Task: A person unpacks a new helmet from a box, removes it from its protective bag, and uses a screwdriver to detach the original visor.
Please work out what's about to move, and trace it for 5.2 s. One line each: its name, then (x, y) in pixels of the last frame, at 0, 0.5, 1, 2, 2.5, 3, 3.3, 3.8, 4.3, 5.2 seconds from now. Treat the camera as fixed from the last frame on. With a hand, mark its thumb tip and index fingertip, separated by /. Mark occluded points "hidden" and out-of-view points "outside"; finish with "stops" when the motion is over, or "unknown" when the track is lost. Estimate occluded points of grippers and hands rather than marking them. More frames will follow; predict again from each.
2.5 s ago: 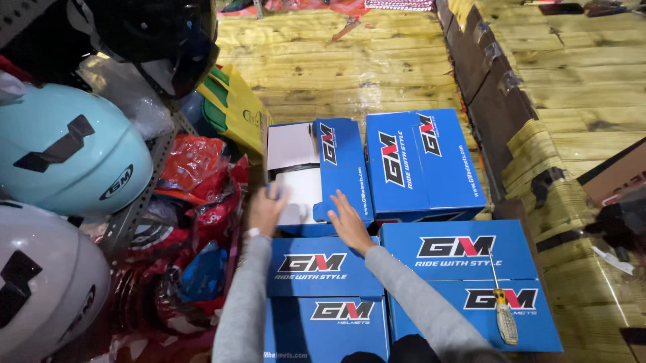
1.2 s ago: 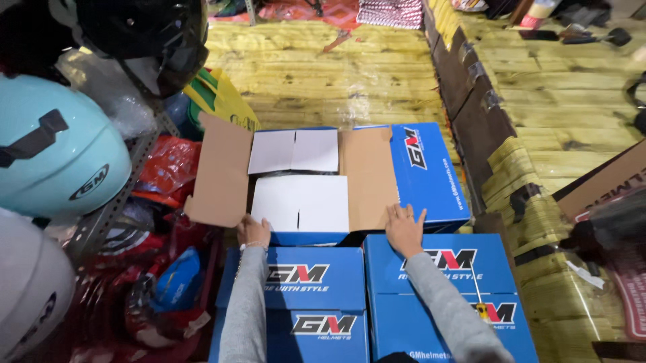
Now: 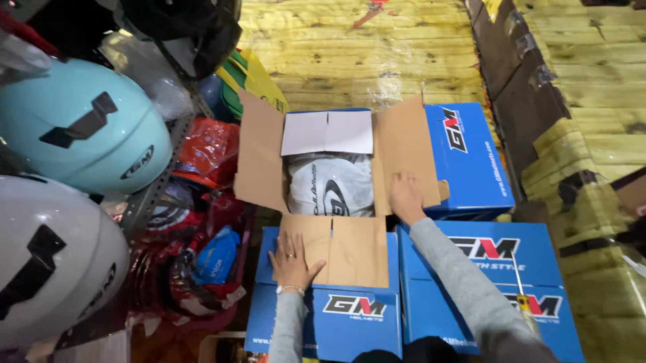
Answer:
blue GM cardboard helmet box: (331, 182) (332, 171) stops
dark visor in clear plastic wrap: (328, 158) (328, 158) (328, 158) (328, 158) (319, 131) (402, 147) (503, 258) (496, 279) (505, 268) (505, 268)
left hand: (329, 265)/(301, 235) (330, 262)/(301, 232) (331, 269)/(303, 238) (329, 261)/(299, 227) (331, 260)/(300, 228) (331, 262)/(302, 229) (332, 261)/(301, 228) (339, 268)/(309, 241) (341, 271)/(310, 242) (348, 270)/(321, 240)
right hand: (395, 185)/(395, 175) (360, 133)/(362, 136) (369, 81)/(378, 78) (317, 146)/(317, 147) (321, 150)/(326, 150) (432, 193)/(430, 186) (522, 312)/(516, 303) (529, 336)/(521, 328) (411, 213)/(416, 193) (326, 201)/(313, 202)

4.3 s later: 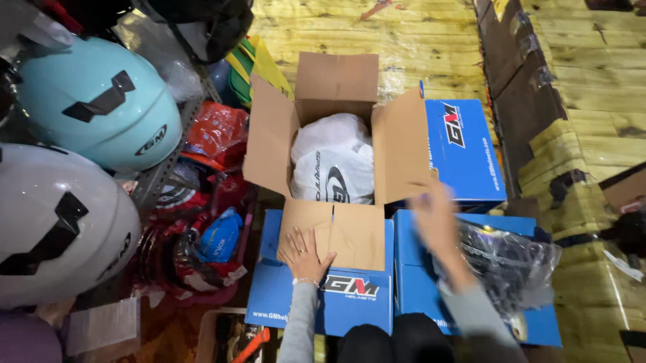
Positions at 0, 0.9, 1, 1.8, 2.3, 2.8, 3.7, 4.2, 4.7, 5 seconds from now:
white cloth bag with red drawstring: (333, 174) (337, 171) (337, 171) (331, 151) (338, 144) (345, 231) (372, 249) (382, 253) (372, 258) (358, 245)
left hand: (341, 255)/(313, 226) (347, 255)/(324, 225) (348, 256)/(325, 225) (346, 257)/(322, 225) (329, 236)/(321, 234) (308, 276)/(302, 263) (339, 285)/(307, 250) (363, 307)/(366, 288) (398, 336)/(385, 313) (400, 317)/(394, 306)
right hand: (412, 201)/(418, 183) (330, 188)/(318, 189) (327, 180)/(317, 176) (377, 93)/(373, 93) (378, 70)/(364, 72) (424, 201)/(419, 205) (456, 293)/(457, 273) outside outside (626, 335)/(629, 357)

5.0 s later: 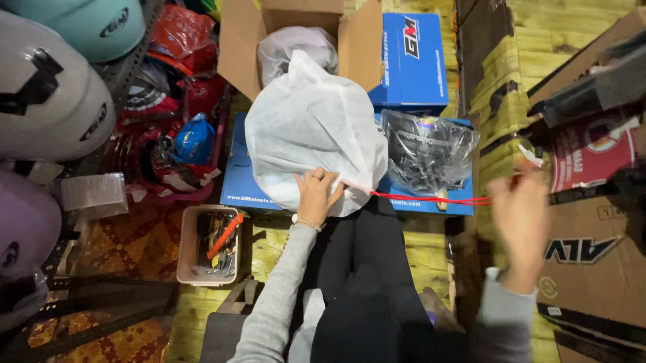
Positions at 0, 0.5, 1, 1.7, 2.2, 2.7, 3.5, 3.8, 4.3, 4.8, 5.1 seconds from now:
white cloth bag with red drawstring: (316, 136) (311, 130) (308, 144) (306, 123) (306, 127) (326, 156) (284, 160) (280, 160) (284, 160) (290, 170) (288, 166)
glossy black helmet: hidden hidden hidden (304, 147) (328, 131) (335, 135) (346, 142) (346, 143) (344, 138) (348, 141) (349, 140)
left hand: (346, 186)/(342, 178) (346, 180)/(344, 174) (293, 154)/(293, 156) (276, 151)/(284, 155) (289, 123)/(276, 103) (260, 130)/(245, 138) (235, 146)/(228, 154) (227, 154)/(224, 163) (251, 122)/(246, 108) (322, 77)/(317, 85) (289, 115)/(293, 101)
right hand: (510, 181)/(510, 198) (350, 186)/(348, 176) (381, 173)/(390, 158) (302, 167)/(305, 162) (300, 158)/(300, 155) (354, 127)/(333, 134) (408, 146)/(377, 134) (416, 152)/(390, 136) (410, 141)/(383, 128) (407, 149)/(379, 137) (408, 146)/(384, 135)

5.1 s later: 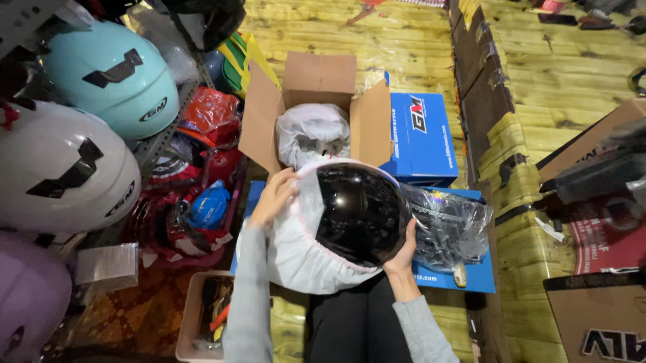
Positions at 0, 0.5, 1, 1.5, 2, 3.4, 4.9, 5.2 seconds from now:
white cloth bag with red drawstring: (298, 240) (289, 263) (286, 242) (276, 234) (278, 231) (276, 259) stops
glossy black helmet: (358, 214) (347, 218) (351, 206) (348, 212) (346, 216) (334, 226) stops
left hand: (300, 191)/(304, 178) (291, 236)/(285, 220) (332, 272)/(286, 246) (308, 255)/(306, 242) (262, 211)/(249, 197) (292, 205)/(298, 196) (283, 215)/(284, 203) (313, 284)/(272, 238)
right hand: (417, 221)/(393, 209) (411, 220)/(386, 208) (414, 217)/(395, 204) (410, 221)/(391, 207) (409, 218)/(390, 208) (380, 179)/(365, 173) (361, 198)/(357, 190) (390, 243)/(369, 232)

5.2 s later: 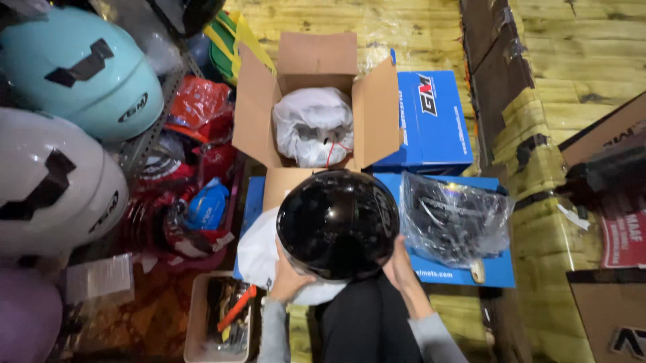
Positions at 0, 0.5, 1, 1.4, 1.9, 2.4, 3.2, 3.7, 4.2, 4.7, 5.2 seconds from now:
yellow and white handled screwdriver: (476, 269) (476, 269) (476, 269) (476, 269) (476, 269) (476, 269) (484, 270) (478, 285) (514, 293) (492, 207) (370, 177)
left hand: (321, 284)/(275, 236) (307, 266)/(296, 245) (312, 242)/(302, 227) (306, 248)/(303, 250) (279, 231)/(278, 219) (321, 230)/(299, 208) (359, 234)/(331, 205) (362, 233)/(332, 203) (359, 235)/(329, 206) stops
right hand: (402, 237)/(378, 224) (412, 211)/(383, 202) (424, 195)/(395, 191) (396, 178)/(371, 180) (377, 211)/(370, 212) (375, 207)/(371, 216) (479, 274)/(502, 270) (476, 292)/(490, 285) (539, 296)/(559, 296) (519, 217)/(548, 189) (384, 183)/(393, 146)

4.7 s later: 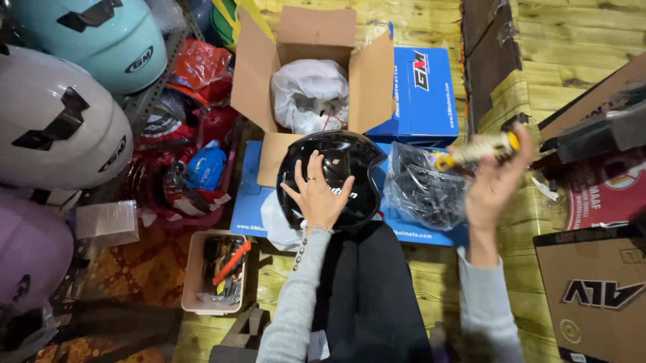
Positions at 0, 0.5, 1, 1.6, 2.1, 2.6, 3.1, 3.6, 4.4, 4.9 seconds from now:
yellow and white handled screwdriver: (469, 153) (364, 123) (338, 125) (339, 126) (344, 131) stops
left hand: (353, 183)/(322, 160) (353, 185)/(324, 158) (352, 186)/(324, 158) (354, 185)/(325, 156) (354, 185)/(326, 156) (355, 185)/(325, 156) (355, 183)/(325, 155) (355, 183)/(325, 155) (356, 184)/(338, 150) (354, 178)/(340, 150)
right hand: (492, 160)/(517, 135) (377, 127)/(388, 94) (337, 130)/(333, 111) (365, 142)/(344, 132) (350, 138)/(345, 128) (340, 144)/(338, 120) (344, 142)/(340, 115) (326, 128)/(355, 103) (326, 128)/(350, 96) (330, 122)/(345, 105)

